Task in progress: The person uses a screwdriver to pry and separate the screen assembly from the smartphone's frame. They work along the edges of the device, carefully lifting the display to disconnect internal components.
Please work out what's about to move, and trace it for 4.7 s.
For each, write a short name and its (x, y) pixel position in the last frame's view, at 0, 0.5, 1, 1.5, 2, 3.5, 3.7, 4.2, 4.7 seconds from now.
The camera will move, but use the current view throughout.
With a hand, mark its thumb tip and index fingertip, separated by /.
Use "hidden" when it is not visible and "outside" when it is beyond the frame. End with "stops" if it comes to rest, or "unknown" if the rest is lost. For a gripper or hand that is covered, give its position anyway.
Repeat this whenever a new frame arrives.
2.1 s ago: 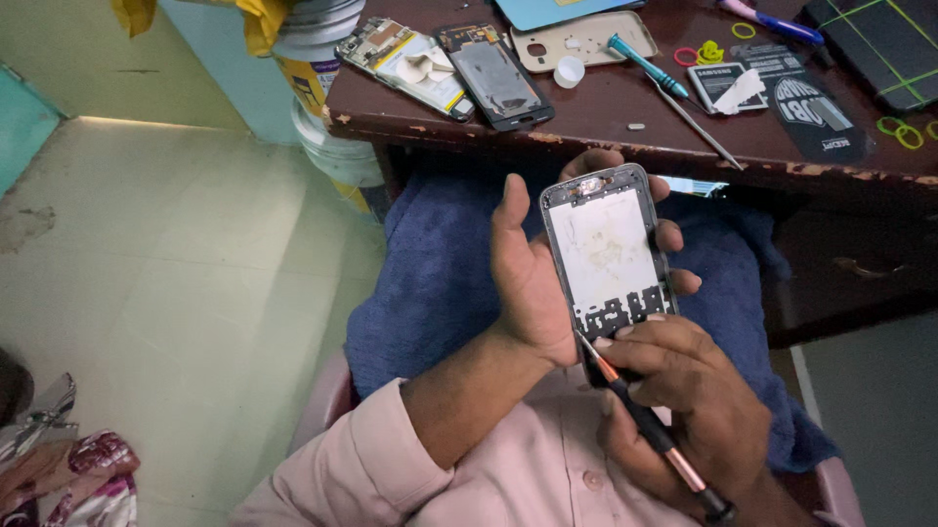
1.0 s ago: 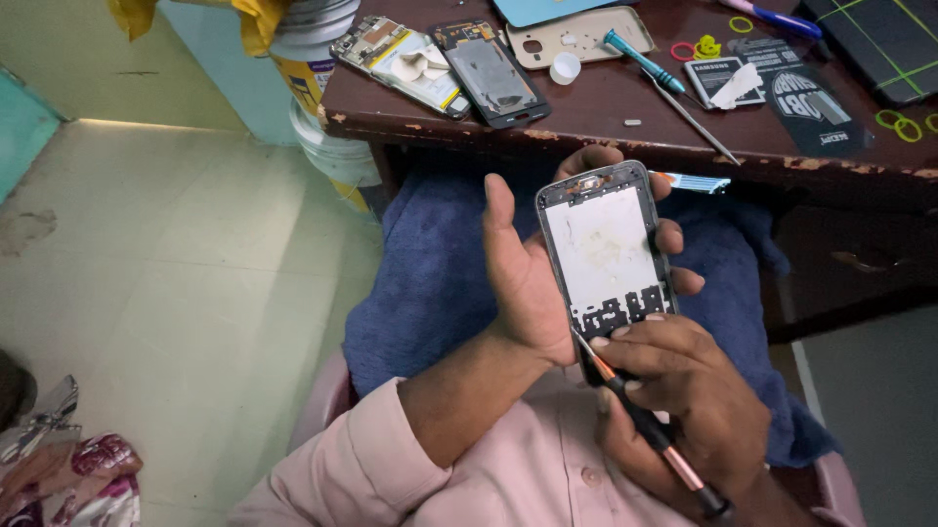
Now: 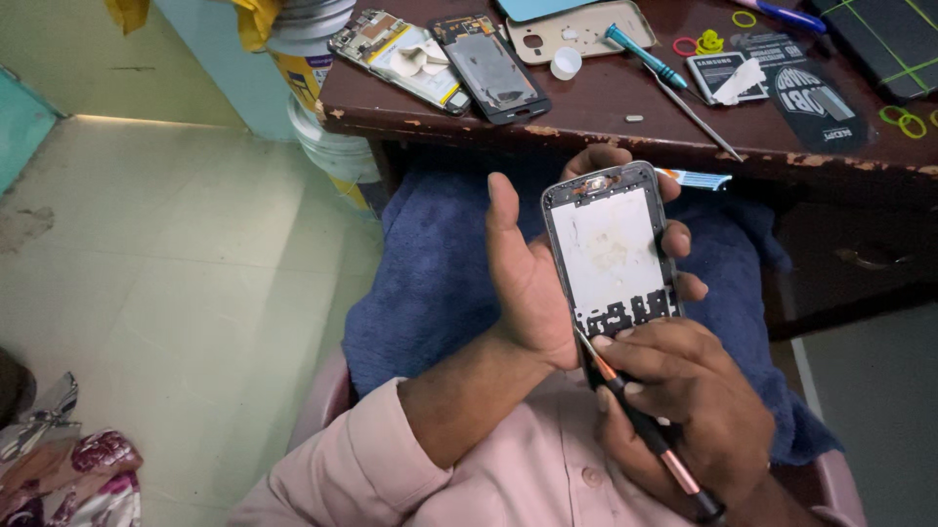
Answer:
opened smartphone frame with white panel: (614, 272) (613, 270) (614, 275) (606, 268) (612, 270) (613, 271) (620, 282) (659, 280) (687, 303)
black and copper screwdriver: (645, 426) (630, 422) (644, 430) (630, 417) (633, 420) (632, 408) (667, 409) (670, 397) (664, 398)
left hand: (488, 184)/(609, 184) (485, 176)/(609, 180) (493, 178)/(613, 182) (481, 169)/(611, 173) (491, 178)/(616, 180) (496, 172)/(620, 185) (517, 180)/(622, 187) (685, 299)/(679, 211) (717, 343)/(714, 252)
right hand: (600, 389)/(644, 392) (583, 379)/(629, 394) (597, 390)/(640, 398) (589, 383)/(629, 389) (589, 378)/(628, 388) (589, 369)/(623, 372) (620, 361)/(648, 352) (608, 361)/(629, 343) (599, 373)/(625, 358)

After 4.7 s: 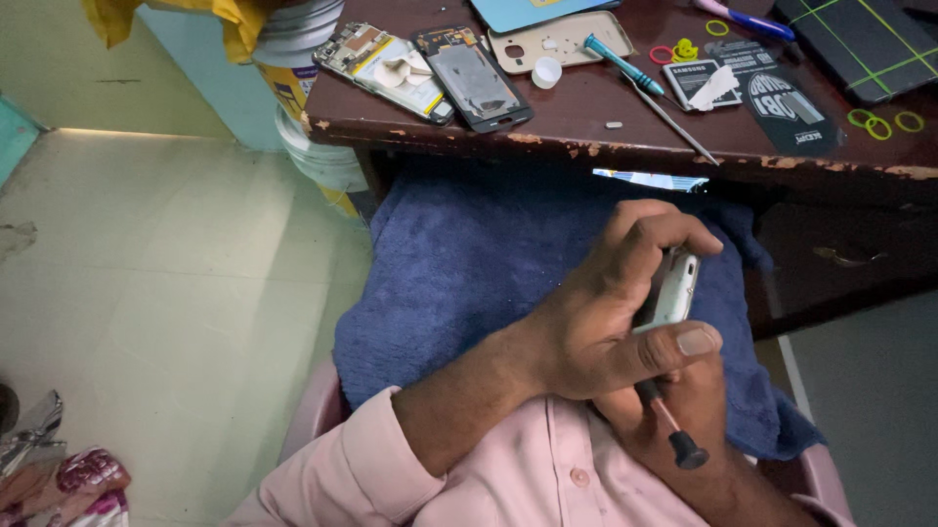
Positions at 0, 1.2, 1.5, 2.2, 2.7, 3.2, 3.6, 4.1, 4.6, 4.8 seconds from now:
opened smartphone frame with white panel: (671, 305) (610, 290) (612, 291) (601, 290) (596, 289) (610, 279) (629, 265) (663, 291) (632, 270) (621, 300)
black and copper screwdriver: (652, 398) (685, 419) (720, 428) (812, 435) (848, 415) (670, 381) (671, 380) (671, 382) (718, 400) (753, 400)
left hand: (699, 342)/(695, 255) (603, 230)/(658, 203) (588, 220)/(654, 204) (555, 215)/(625, 205) (545, 206)/(620, 199) (583, 240)/(636, 178) (632, 291)/(654, 199) (661, 326)/(689, 242) (632, 285)/(673, 219) (616, 266)/(670, 205)
right hand: (588, 375)/(613, 360) (639, 374)/(643, 377) (660, 378)/(655, 382) (744, 404)/(739, 411) (838, 412)/(833, 423) (606, 350)/(616, 304) (611, 350)/(619, 332) (613, 369)/(624, 347) (665, 373)/(660, 375) (681, 373)/(678, 377)

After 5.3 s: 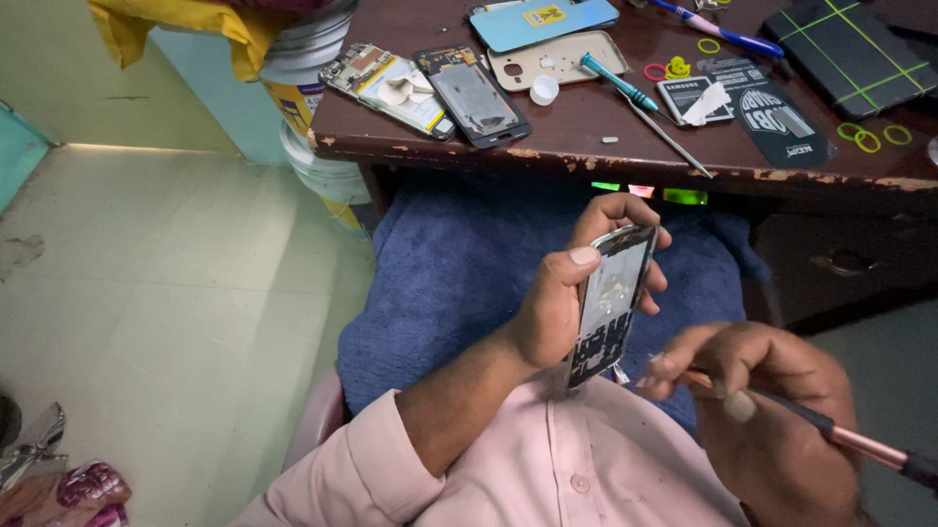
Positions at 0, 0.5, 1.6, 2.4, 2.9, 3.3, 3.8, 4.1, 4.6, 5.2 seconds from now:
opened smartphone frame with white panel: (608, 309) (608, 309) (618, 326) (623, 319) (626, 319) (628, 320) (626, 319) (626, 318) (626, 320) (633, 324)
black and copper screwdriver: (806, 417) (835, 425) (710, 425) (631, 407) (624, 399) (631, 406) (629, 401) (633, 399) (633, 395) (649, 404)
left hand: (588, 251)/(648, 223) (578, 242)/(643, 220) (561, 196)/(655, 237) (538, 201)/(651, 239) (538, 206)/(656, 235) (536, 200)/(656, 244) (540, 207)/(660, 240) (538, 204)/(653, 244) (545, 203)/(663, 243) (551, 207)/(669, 246)
right hand: (730, 390)/(724, 398) (807, 424)/(797, 432) (657, 382)/(706, 383) (598, 377)/(629, 378) (601, 374)/(624, 367) (603, 374)/(632, 375) (597, 370)/(624, 367) (601, 374)/(630, 370) (597, 373)/(630, 367) (602, 361)/(649, 368)

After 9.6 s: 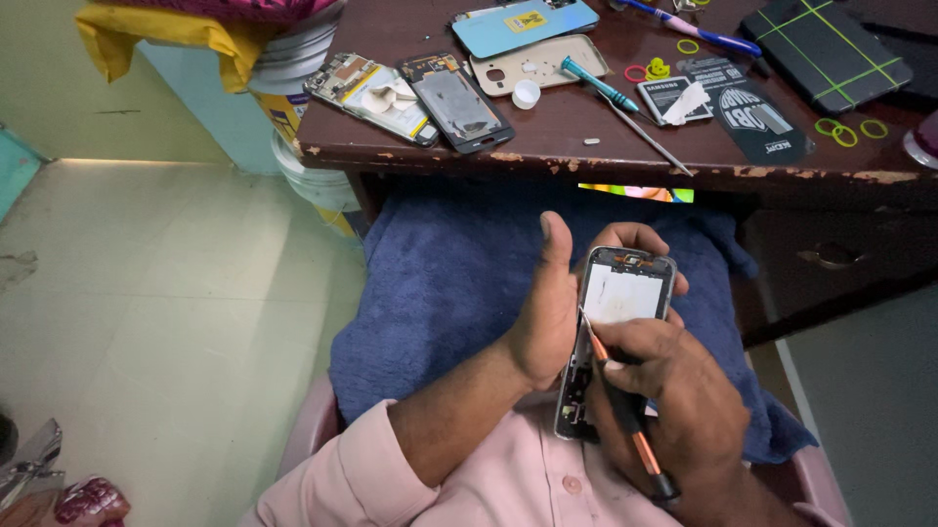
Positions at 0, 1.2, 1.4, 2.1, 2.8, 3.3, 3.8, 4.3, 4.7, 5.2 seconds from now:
opened smartphone frame with white panel: (614, 331) (598, 345) (602, 357) (611, 370) (610, 372) (614, 368) (608, 360) (603, 355) stops
black and copper screwdriver: (623, 405) (690, 353) (705, 354) (687, 360) (693, 363) (699, 361) (718, 365) (769, 366) (792, 353) (705, 347)
left hand: (532, 218)/(654, 256) (623, 259)/(663, 306) (636, 275)/(660, 335) (645, 284)/(656, 314) (653, 282)/(679, 308) (643, 277)/(682, 333) (637, 268)/(677, 335) (635, 270)/(682, 330) (635, 270)/(678, 323) (636, 273)/(665, 327)
right hand: (587, 372)/(621, 374) (645, 325)/(637, 290) (656, 324)/(655, 293) (648, 325)/(665, 313) (640, 329)/(665, 315) (655, 325)/(675, 319) (679, 335)/(690, 327) (717, 338)/(710, 334) (733, 328)/(729, 332) (647, 308)/(659, 272)

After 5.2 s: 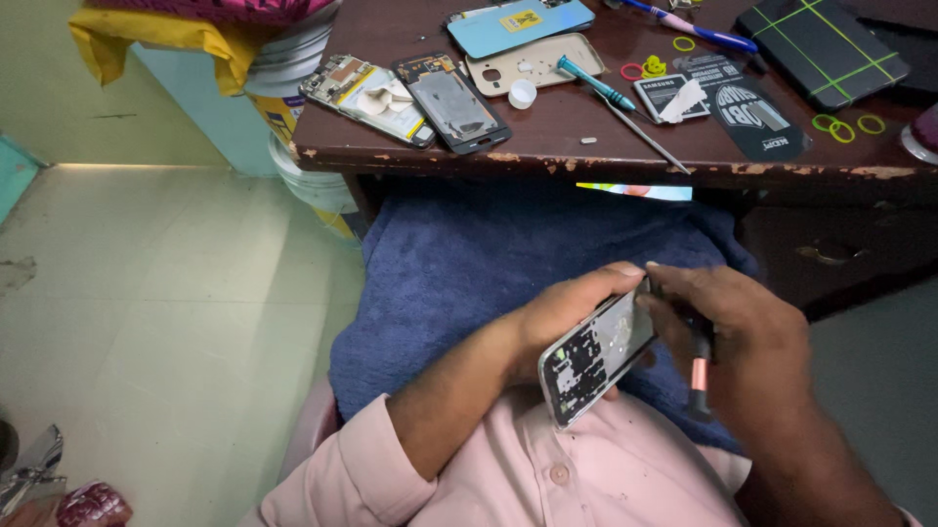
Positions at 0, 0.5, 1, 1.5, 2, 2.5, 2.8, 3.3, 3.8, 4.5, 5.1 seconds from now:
opened smartphone frame with white panel: (598, 350) (602, 351) (590, 332) (581, 323) (581, 315) (598, 330) (596, 339) (588, 343) stops
black and copper screwdriver: (701, 343) (695, 341) (737, 344) (820, 322) (766, 324) (689, 358) (616, 390) (606, 390) (590, 394) stops
left hand: (632, 269)/(662, 323) (636, 277)/(654, 295) (613, 251)/(672, 275) (598, 234)/(671, 256) (588, 232)/(650, 242) (560, 226)/(583, 241) (560, 247)/(586, 267) (551, 245)/(563, 275) (539, 234)/(557, 280) stops
right hand: (643, 305)/(654, 268) (643, 301)/(659, 294) (684, 299)/(688, 296) (766, 254)/(762, 263) (718, 266)/(719, 286) (653, 319)/(666, 298) (589, 379)/(599, 340) (576, 388)/(602, 377) (557, 383)/(596, 381) stops

